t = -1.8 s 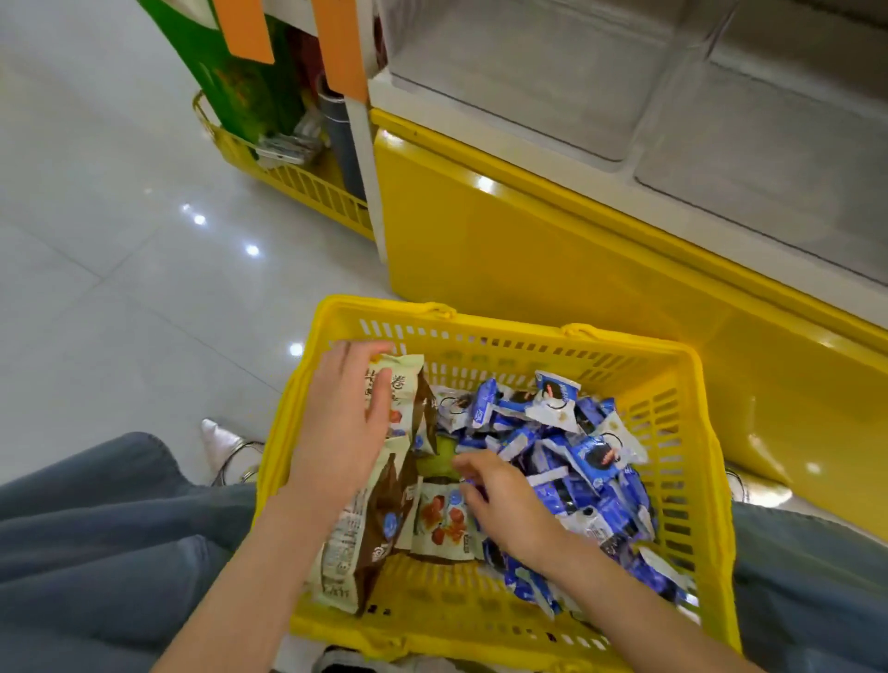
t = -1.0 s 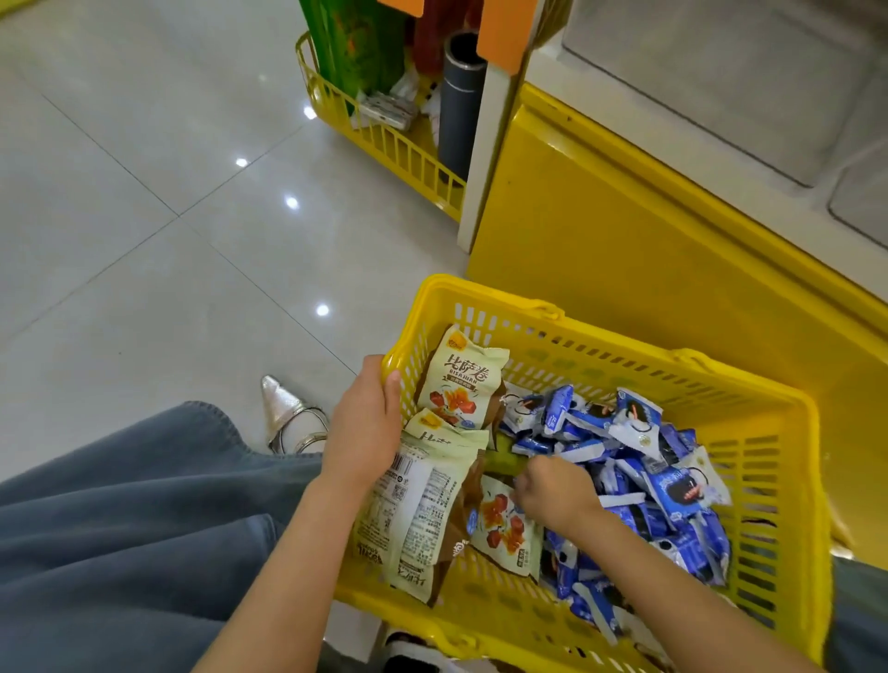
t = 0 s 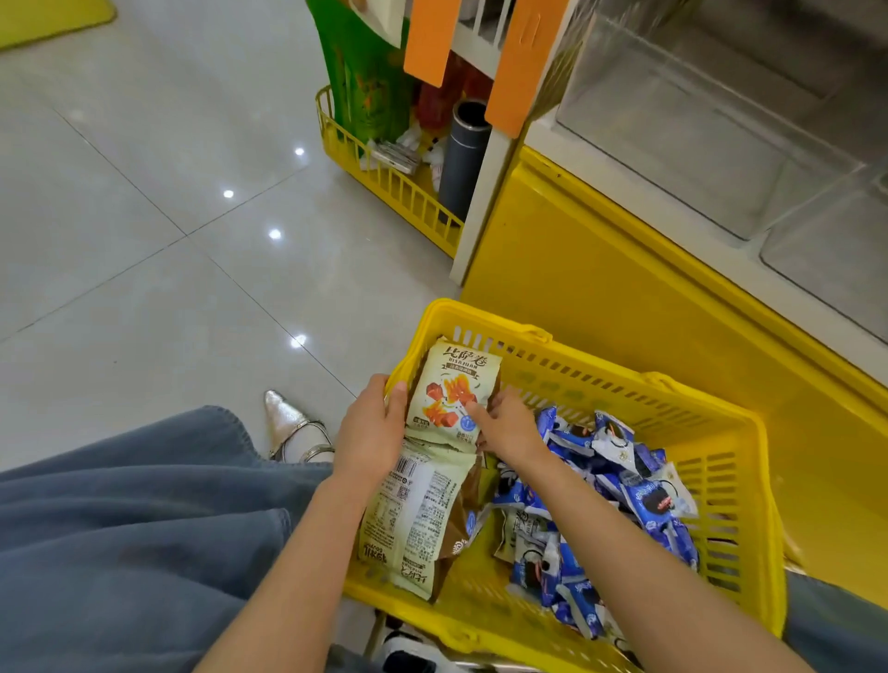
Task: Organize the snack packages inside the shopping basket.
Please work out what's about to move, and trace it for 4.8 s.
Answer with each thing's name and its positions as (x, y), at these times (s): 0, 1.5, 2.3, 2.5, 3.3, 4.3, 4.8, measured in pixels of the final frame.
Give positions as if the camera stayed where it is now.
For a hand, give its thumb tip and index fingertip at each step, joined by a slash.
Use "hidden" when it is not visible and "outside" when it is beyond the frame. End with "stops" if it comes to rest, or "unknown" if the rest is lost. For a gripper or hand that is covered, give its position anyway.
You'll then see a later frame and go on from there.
green and brown pizza roll snack bag: (455, 394) (427, 393) (427, 393) (427, 393) (427, 393) (427, 393) hidden
green and brown pizza roll snack bag: hidden (634, 438) (634, 438) (621, 443) (645, 436) (499, 376) (457, 385)
left hand: (401, 377)/(403, 388) (606, 432)/(577, 420) (591, 438)/(564, 403) (598, 439)/(561, 403) (565, 446)/(551, 394) (400, 364)/(398, 358) (400, 361)/(394, 340)
right hand: (467, 398)/(482, 398) (580, 459)/(600, 428) (614, 446)/(615, 426) (608, 451)/(616, 436) (650, 442)/(656, 446) (505, 366)/(520, 360) (516, 409)/(540, 373)

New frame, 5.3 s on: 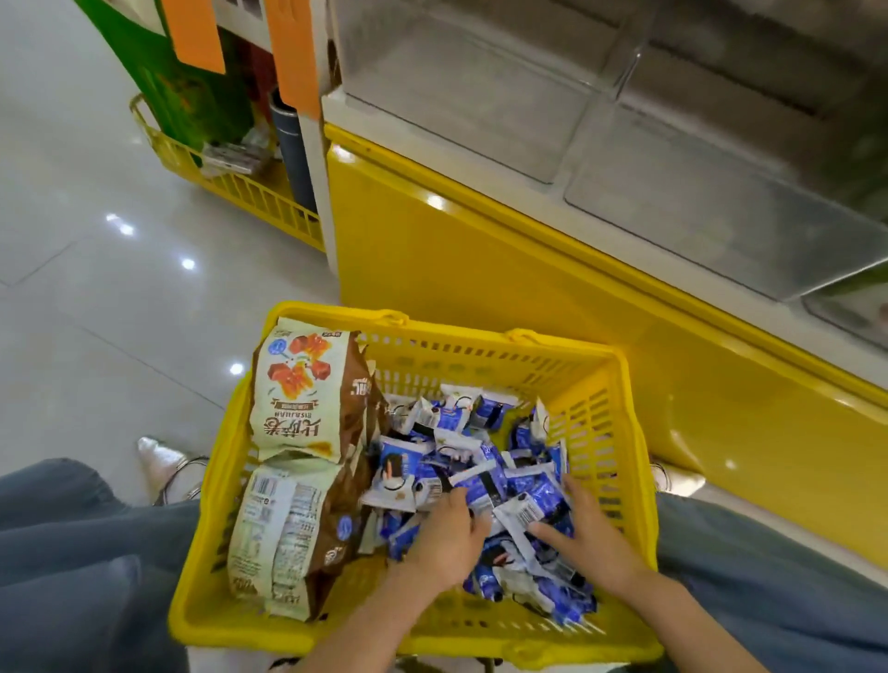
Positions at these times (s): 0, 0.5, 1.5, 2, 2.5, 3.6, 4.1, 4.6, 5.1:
blue and white cookie packet: hidden hidden hidden (518, 532) (465, 532) (453, 405) (453, 405) (453, 405) hidden
blue and white cookie packet: hidden hidden hidden hidden hidden hidden hidden (548, 525) (510, 415)
left hand: (488, 506)/(467, 483) (484, 478)/(469, 485) (512, 576)/(500, 549) (455, 507)/(471, 519) (484, 537)/(466, 513) (498, 545)/(502, 529) (506, 581)/(500, 566) (501, 588)/(489, 566) (465, 430)/(467, 413)
right hand: (523, 521)/(557, 464) (511, 504)/(531, 468) (506, 618)/(504, 547) (527, 518)/(519, 519) (525, 514)/(526, 494) (525, 540)/(536, 509) (542, 551)/(546, 555) (555, 498)/(555, 508) (543, 453)/(552, 428)

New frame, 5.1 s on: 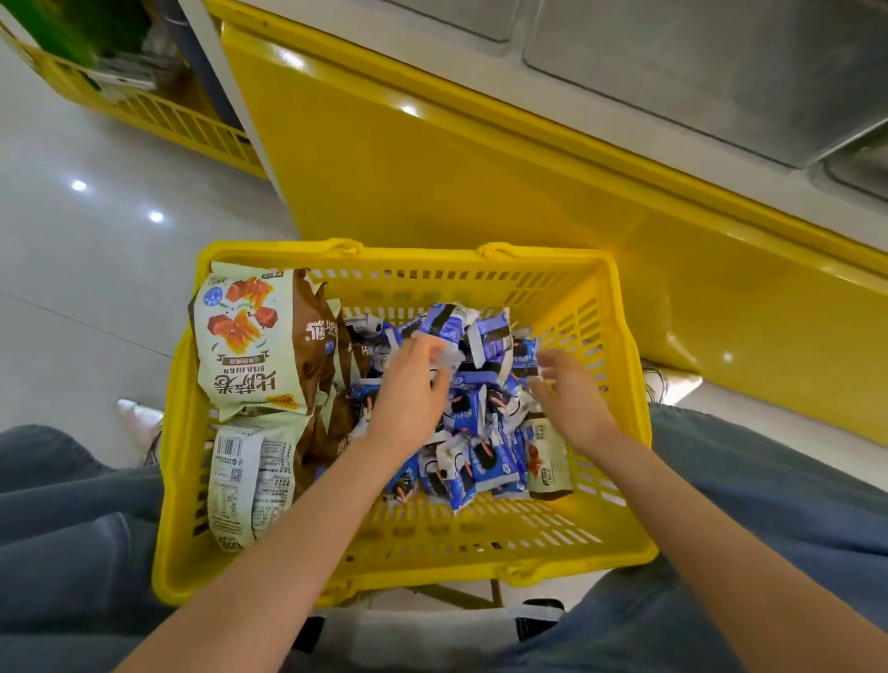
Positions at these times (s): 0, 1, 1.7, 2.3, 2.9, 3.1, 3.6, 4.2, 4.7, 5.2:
green and brown pizza roll snack bag: (547, 455) (460, 410) (245, 500) (242, 493) stops
blue and white cookie packet: hidden hidden hidden hidden (501, 405) (501, 415) (472, 426) (418, 432) (411, 395) (417, 411)
blue and white cookie packet: hidden hidden hidden hidden hidden hidden hidden hidden (524, 354) (499, 333)
left hand: (442, 361)/(442, 343) (453, 412)/(465, 401) (163, 428)/(191, 428) (393, 405)/(397, 373) (484, 469)/(458, 442) (477, 472)/(456, 438) (444, 417)/(455, 416) (434, 413)/(415, 401) (427, 374)/(415, 365) (430, 395)/(418, 384)
right hand: (529, 375)/(537, 347) (515, 424)/(524, 442) (253, 487)/(304, 446) (510, 409)/(529, 378) (496, 405)/(517, 394) (491, 424)/(500, 428) (489, 422)/(487, 422) (493, 449)/(515, 419) (546, 332)/(553, 327) (502, 423)/(502, 421)

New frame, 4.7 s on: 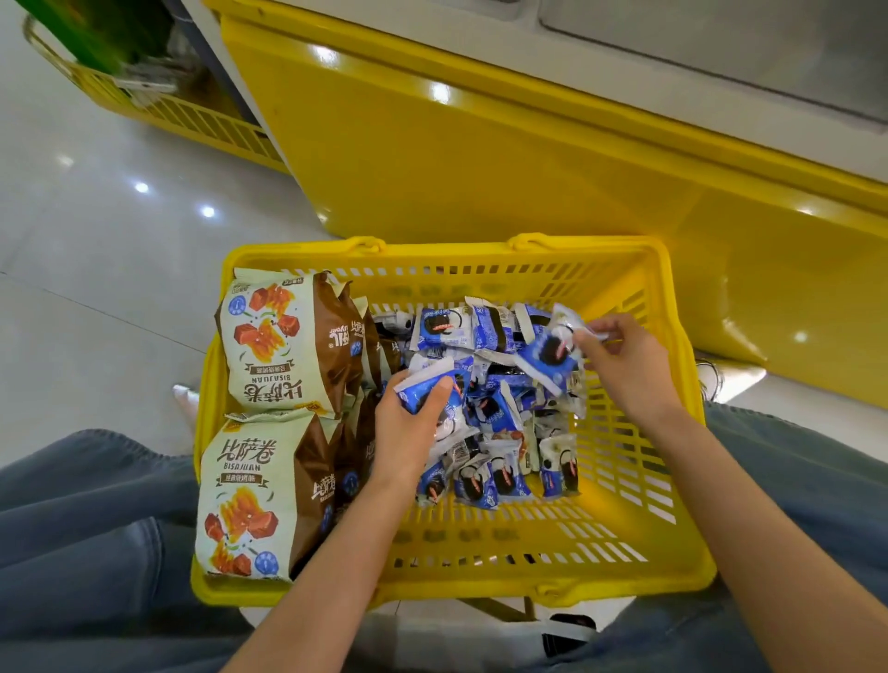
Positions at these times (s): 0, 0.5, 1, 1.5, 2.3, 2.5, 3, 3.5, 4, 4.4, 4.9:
green and brown pizza roll snack bag: hidden hidden (521, 456) (545, 457) (361, 383) (290, 317) (249, 337) stops
blue and white cookie packet: (430, 397) (438, 413) (427, 409) (431, 405) hidden hidden hidden hidden hidden hidden hidden
blue and white cookie packet: (554, 350) (527, 327) (527, 327) (527, 327) hidden hidden hidden hidden hidden hidden hidden
left hand: (446, 375)/(434, 365) (451, 396)/(438, 385) (440, 392)/(418, 379) (473, 445)/(452, 411) (284, 393)/(308, 357) (177, 343)/(198, 315) (132, 358)/(157, 342) (456, 361)/(432, 328) (469, 322)/(470, 338) (513, 383)/(506, 365) (462, 406)/(441, 370)
right hand: (577, 327)/(586, 320) (533, 421)/(533, 417) (530, 438)/(541, 457) (557, 415)/(567, 436) (390, 412)/(409, 352) (288, 334)/(344, 293) (349, 333)/(373, 284) (501, 346)/(540, 302) (500, 314)/(525, 309) (511, 388)/(525, 357) (535, 421)/(558, 375)

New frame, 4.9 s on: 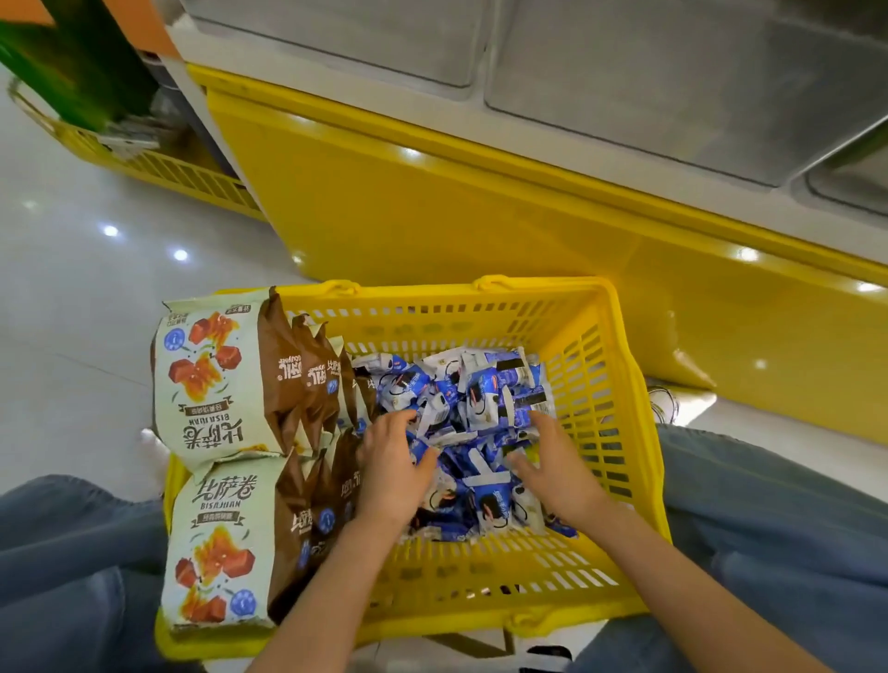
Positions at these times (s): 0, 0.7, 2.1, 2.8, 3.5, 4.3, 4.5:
left hand: (435, 439)/(414, 404) (461, 405)/(429, 393) (445, 477)/(427, 453) (430, 411)/(432, 429) (424, 409)/(425, 403) (419, 366)/(410, 348) (403, 361)/(389, 353)
right hand: (506, 451)/(525, 405) (476, 415)/(508, 387) (474, 514)/(501, 438) (523, 391)/(546, 360) (462, 472)/(476, 436) (499, 404)/(493, 373) (440, 426)/(432, 393)

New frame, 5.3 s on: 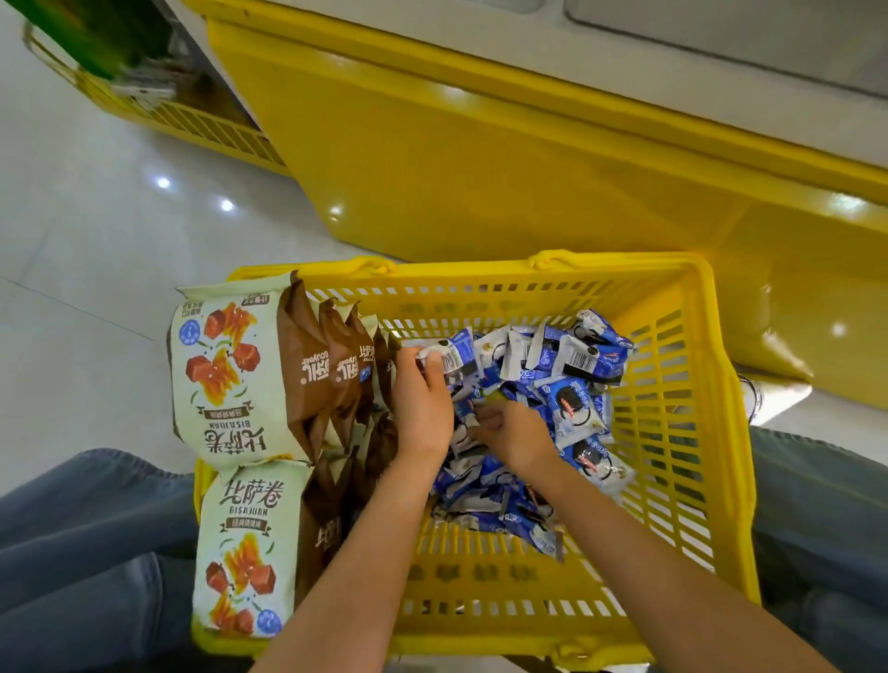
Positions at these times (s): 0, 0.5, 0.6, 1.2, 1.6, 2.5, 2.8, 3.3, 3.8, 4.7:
blue and white cookie packet: (450, 357) (512, 424) (511, 432) (231, 317) (219, 307) (273, 312) (421, 412) hidden hidden hidden
blue and white cookie packet: hidden hidden hidden hidden hidden hidden hidden hidden (430, 421) (317, 450)
left hand: (429, 347)/(434, 357) (498, 426)/(492, 402) (518, 450)/(506, 414) (250, 309)/(218, 270) (230, 304)/(210, 270) (287, 309)/(266, 269) (454, 414)/(419, 379) (274, 463)/(280, 418) (203, 423)/(228, 428) (339, 482)/(325, 448)
right hand: (469, 425)/(476, 406) (554, 394)/(544, 385) (520, 417)/(516, 396) (427, 371)/(427, 336) (427, 370)/(433, 351) (476, 353)/(483, 373) (558, 391)/(556, 378) (512, 448)/(513, 436) (424, 440)/(435, 397) (379, 388)/(355, 395)

